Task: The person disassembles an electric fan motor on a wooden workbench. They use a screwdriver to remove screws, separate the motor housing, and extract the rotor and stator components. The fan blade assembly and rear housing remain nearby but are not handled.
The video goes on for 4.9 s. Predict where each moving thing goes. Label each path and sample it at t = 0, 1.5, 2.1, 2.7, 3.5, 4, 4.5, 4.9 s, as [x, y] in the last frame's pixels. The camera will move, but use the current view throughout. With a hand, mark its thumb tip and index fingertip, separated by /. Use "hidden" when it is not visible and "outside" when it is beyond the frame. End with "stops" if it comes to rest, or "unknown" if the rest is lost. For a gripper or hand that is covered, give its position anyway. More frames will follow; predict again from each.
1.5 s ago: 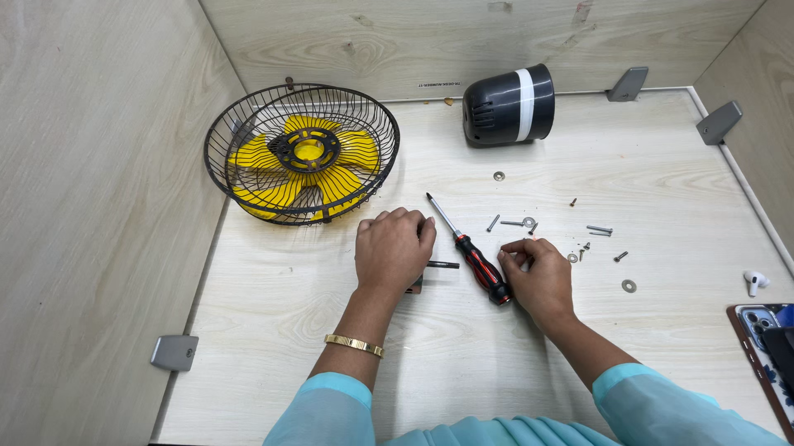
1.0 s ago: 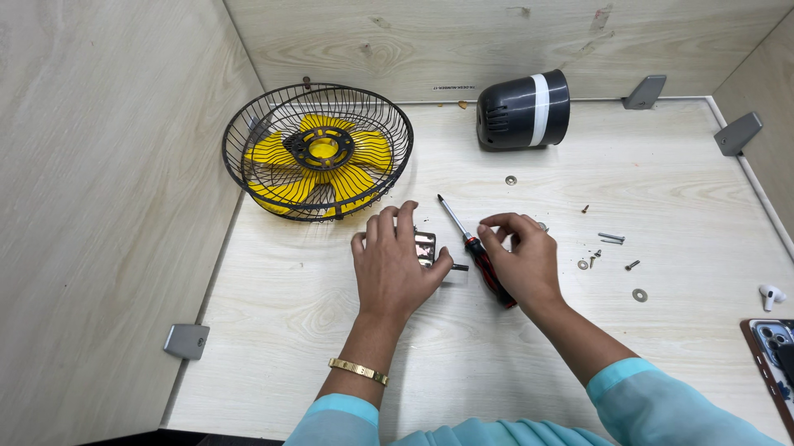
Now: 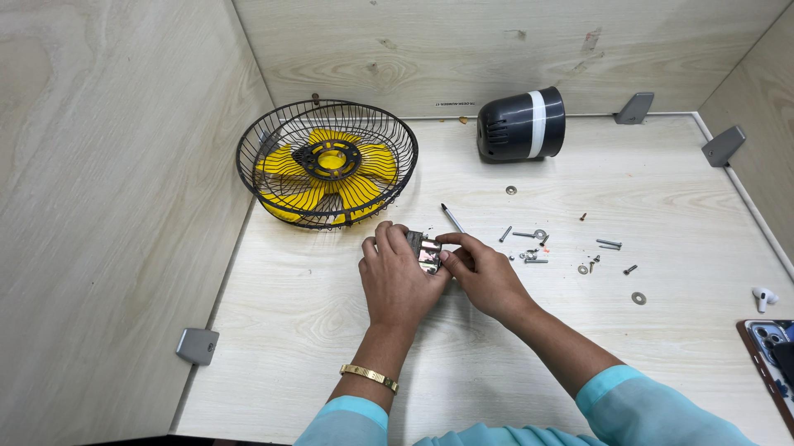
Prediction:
metal fan motor: [419, 253] [417, 252] [421, 249] [426, 248] [440, 213] [431, 248] [436, 245] [440, 246]
long silver screw: hidden hidden [489, 228] [505, 237] [505, 237] [505, 237] [505, 237] hidden
left hand: [451, 262]/[400, 235] [447, 279]/[401, 220] [451, 276]/[406, 225] [449, 270]/[411, 232] [405, 195]/[433, 191] [454, 251]/[405, 207] [452, 289]/[420, 210] [464, 280]/[429, 224]
right hand: [444, 258]/[441, 249] [438, 233]/[428, 242] [497, 234]/[497, 233] [517, 245]/[520, 238] [534, 242]/[524, 241] [457, 215]/[464, 227] [422, 280]/[440, 219] [442, 246]/[454, 222]

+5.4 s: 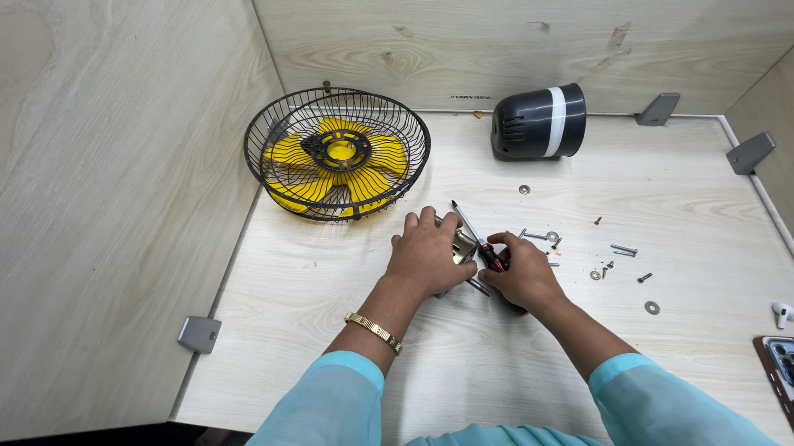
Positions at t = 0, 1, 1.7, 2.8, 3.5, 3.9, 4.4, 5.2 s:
metal fan motor: [454, 248] [443, 243] [444, 243] [438, 239] [447, 236] stops
red and black screwdriver: [490, 258] [535, 269] [531, 265] [518, 243] [541, 268] [538, 266] [533, 246] [530, 256]
left hand: [472, 275]/[454, 223] [467, 256]/[448, 208] [464, 258]/[443, 207] [453, 259]/[427, 202] [468, 259]/[433, 185] [461, 258]/[435, 190] [457, 259]/[452, 185] [464, 257]/[443, 186]
right hand: [480, 277]/[493, 245] [511, 248]/[511, 269] [510, 238]/[507, 260] [494, 242]/[494, 242] [513, 257]/[503, 257] [508, 255]/[517, 279] [513, 263]/[534, 268] [511, 274]/[523, 255]

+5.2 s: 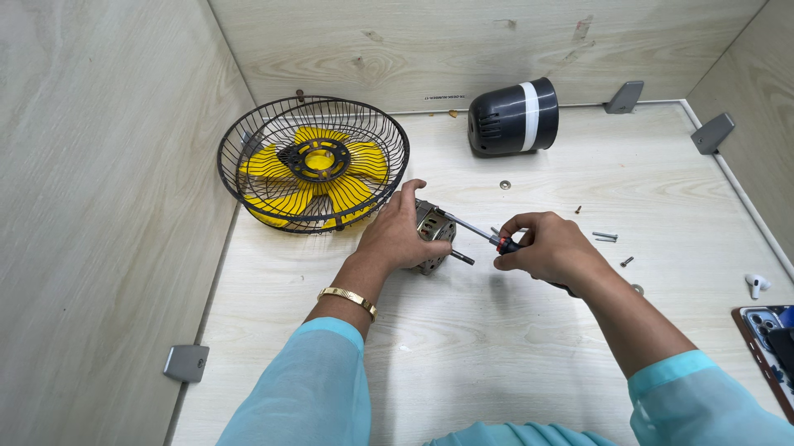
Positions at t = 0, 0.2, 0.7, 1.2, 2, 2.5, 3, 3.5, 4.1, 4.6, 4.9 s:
red and black screwdriver: [514, 250] [515, 260] [519, 254] [519, 257] [526, 257] [518, 251] [525, 264] stops
left hand: [448, 255]/[423, 185] [447, 256]/[425, 186] [448, 257]/[424, 187] [447, 258]/[425, 187] [454, 260]/[407, 193] [455, 260]/[417, 193] [456, 262]/[421, 207] [453, 264]/[420, 207] [453, 263]/[416, 191] [456, 259]/[416, 186] [453, 261]/[419, 185]
right hand: [496, 269]/[507, 249] [488, 266]/[499, 270] [493, 266]/[504, 246] [498, 250]/[503, 248] [493, 250]/[513, 263] [504, 225]/[500, 240] [507, 249]/[507, 253] [504, 254]/[510, 253] [513, 243]/[511, 254] [501, 243]/[507, 263] [498, 259]/[509, 256]

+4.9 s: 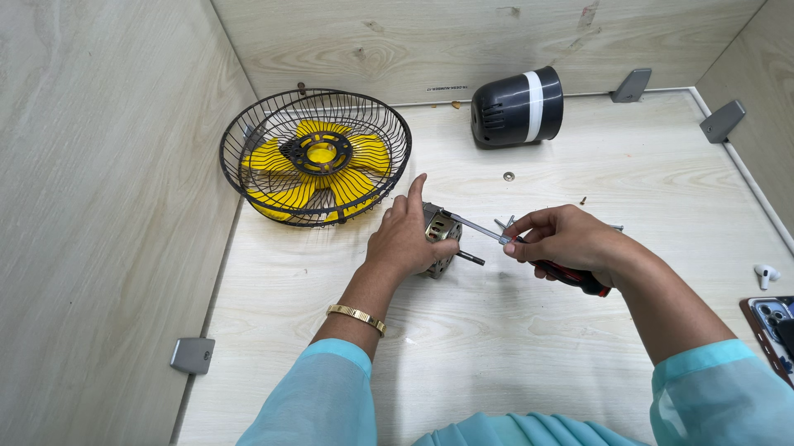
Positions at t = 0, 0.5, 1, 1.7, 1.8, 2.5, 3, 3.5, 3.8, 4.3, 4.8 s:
red and black screwdriver: [528, 253] [534, 257] [513, 251] stops
left hand: [457, 253]/[422, 177] [462, 255]/[425, 174] [479, 252]/[424, 177] [425, 212]/[422, 219] [434, 216]/[424, 214] [429, 218]/[449, 209] [425, 217]/[439, 218] [428, 213]/[438, 220] [417, 216]/[430, 229] [424, 218]/[429, 235] [425, 214]/[430, 232]
right hand: [503, 251]/[514, 247] [516, 257]/[521, 242] [494, 255]/[510, 242] [423, 239]/[459, 226] [424, 237]/[453, 221] [431, 230]/[458, 222] [424, 239]/[453, 230] [422, 244]/[453, 230] [432, 239]/[449, 230] stops

